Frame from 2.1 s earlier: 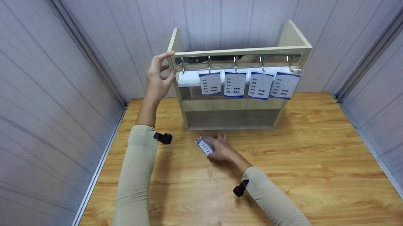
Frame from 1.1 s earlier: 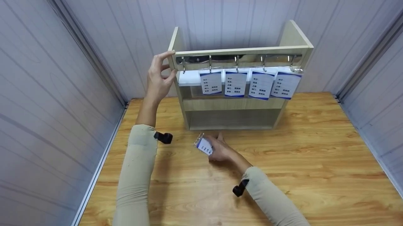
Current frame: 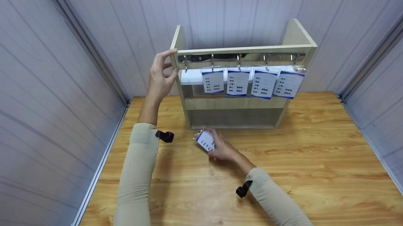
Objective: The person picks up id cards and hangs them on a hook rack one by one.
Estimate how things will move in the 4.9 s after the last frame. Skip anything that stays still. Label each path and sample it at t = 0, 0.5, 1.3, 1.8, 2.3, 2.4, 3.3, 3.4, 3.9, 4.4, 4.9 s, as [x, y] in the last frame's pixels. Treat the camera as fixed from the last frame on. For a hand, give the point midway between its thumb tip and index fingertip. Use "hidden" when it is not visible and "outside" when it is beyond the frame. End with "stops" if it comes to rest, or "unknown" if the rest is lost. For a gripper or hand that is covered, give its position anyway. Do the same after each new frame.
white and blue ID card: [206, 141] [207, 138] [211, 130] [210, 127] [209, 122] [209, 120] [201, 102] [200, 100] [196, 92] [193, 86] [192, 84]
right hand: [205, 141] [205, 138] [209, 128] [208, 125] [207, 119] [206, 117] [199, 99] [198, 97] [194, 89] [191, 85] [189, 82]

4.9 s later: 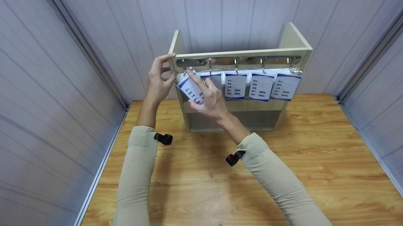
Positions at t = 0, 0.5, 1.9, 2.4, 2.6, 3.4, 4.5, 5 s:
right hand: [187, 86] [186, 86] [186, 84] [186, 85] [186, 85] [187, 97] [199, 104] [200, 105]

